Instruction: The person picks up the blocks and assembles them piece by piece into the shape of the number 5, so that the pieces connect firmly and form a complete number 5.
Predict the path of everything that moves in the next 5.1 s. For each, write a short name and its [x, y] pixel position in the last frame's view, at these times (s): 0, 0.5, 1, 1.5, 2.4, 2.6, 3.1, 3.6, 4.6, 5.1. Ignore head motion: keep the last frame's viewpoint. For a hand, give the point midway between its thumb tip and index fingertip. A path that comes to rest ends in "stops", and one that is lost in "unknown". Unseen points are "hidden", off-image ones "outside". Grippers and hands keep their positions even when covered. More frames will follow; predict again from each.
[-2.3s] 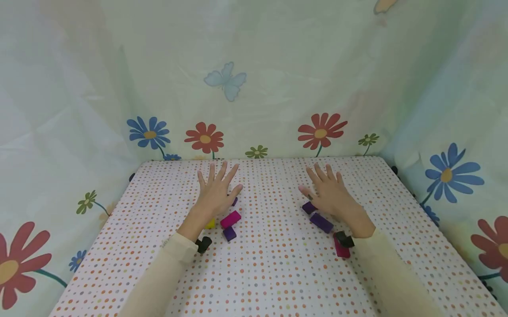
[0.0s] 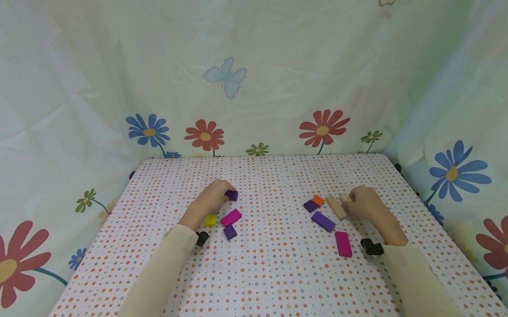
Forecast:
purple rectangular block: [231, 195] [245, 191] [249, 196] [247, 198] [249, 198] [250, 196] stops
plain wooden block: [345, 198] [309, 187] [282, 198] [283, 199] [280, 198] [275, 197] [273, 195] [270, 193] stops
left hand: [244, 194] [260, 191] [262, 196] [259, 191] [262, 196] [263, 195] [267, 194] [267, 193] [266, 192] [257, 186]
right hand: [360, 201] [319, 191] [294, 200] [297, 195] [295, 198] [291, 196] [288, 193] [284, 191] [283, 190] [288, 185]

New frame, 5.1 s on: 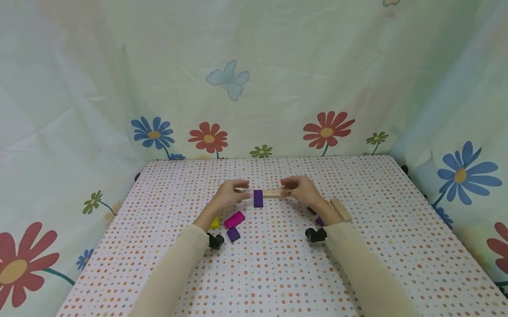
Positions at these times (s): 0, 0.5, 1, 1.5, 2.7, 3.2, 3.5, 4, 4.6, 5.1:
plain wooden block: [215, 207] [215, 207] [215, 207] [216, 207] [222, 202] [247, 212] [259, 221] [259, 222] [257, 224] [259, 217]
plain wooden block: [341, 210] [341, 210] [341, 210] [340, 208] [340, 207] [318, 208] [303, 218] [295, 225] [295, 225] [289, 221]
left hand: [261, 188] [246, 191] [232, 194] [230, 203] [235, 200] [261, 212] [269, 222] stops
right hand: [292, 187] [320, 180] [344, 190] [350, 203] [355, 208] [330, 209] [315, 221] [305, 228] [309, 227] [305, 222]

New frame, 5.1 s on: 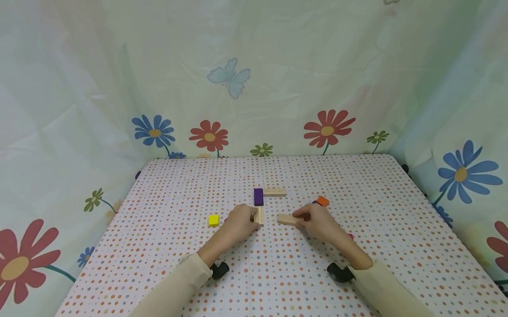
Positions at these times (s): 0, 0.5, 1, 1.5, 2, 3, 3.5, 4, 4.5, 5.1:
plain wooden block: [289, 219] [285, 217] [279, 214] stops
left hand: [271, 221] [271, 215] [271, 214] [271, 215] [271, 214] [272, 215] [270, 206] [278, 210] [280, 216] unknown
right hand: [305, 220] [301, 216] [295, 214] [291, 212] [291, 211] [290, 210] [302, 204] [325, 197] [333, 201] [334, 202]

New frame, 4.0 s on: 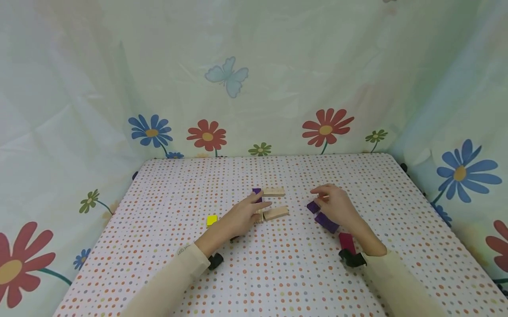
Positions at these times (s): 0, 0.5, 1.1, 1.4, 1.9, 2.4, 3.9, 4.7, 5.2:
orange square block: [322, 201] [322, 200] [322, 200] [322, 200] [322, 197] [306, 197] [289, 192] stops
right hand: [324, 197] [332, 201] [333, 202] [334, 201] [334, 197] [317, 196] [302, 191] [299, 191] [307, 186]

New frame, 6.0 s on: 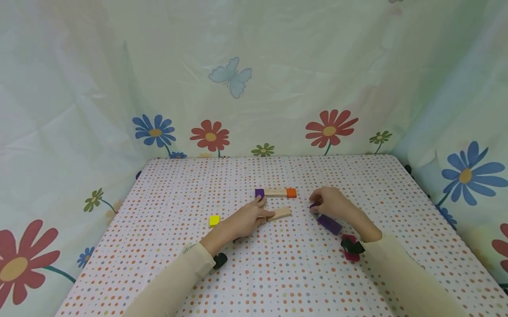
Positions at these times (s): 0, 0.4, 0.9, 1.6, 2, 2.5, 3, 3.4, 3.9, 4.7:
purple square block: [315, 207] [315, 205] [309, 206] [305, 207] [305, 209] [301, 209] [298, 209] stops
right hand: [321, 207] [324, 208] [318, 209] [312, 210] [315, 211] [312, 210] [308, 210] [306, 210] [307, 210] [313, 206]

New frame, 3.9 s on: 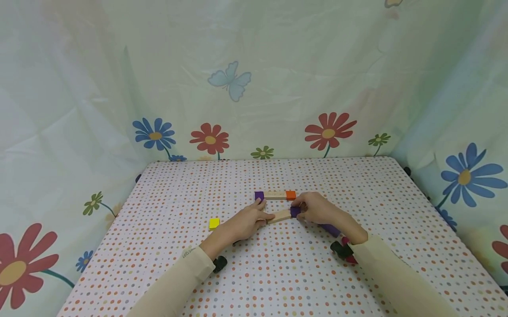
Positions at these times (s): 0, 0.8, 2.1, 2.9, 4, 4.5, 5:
purple rectangular block: [331, 229] [331, 229] [328, 225] [313, 231] [304, 229] stops
right hand: [306, 213] [313, 209] [335, 223] [319, 228] [314, 229] stops

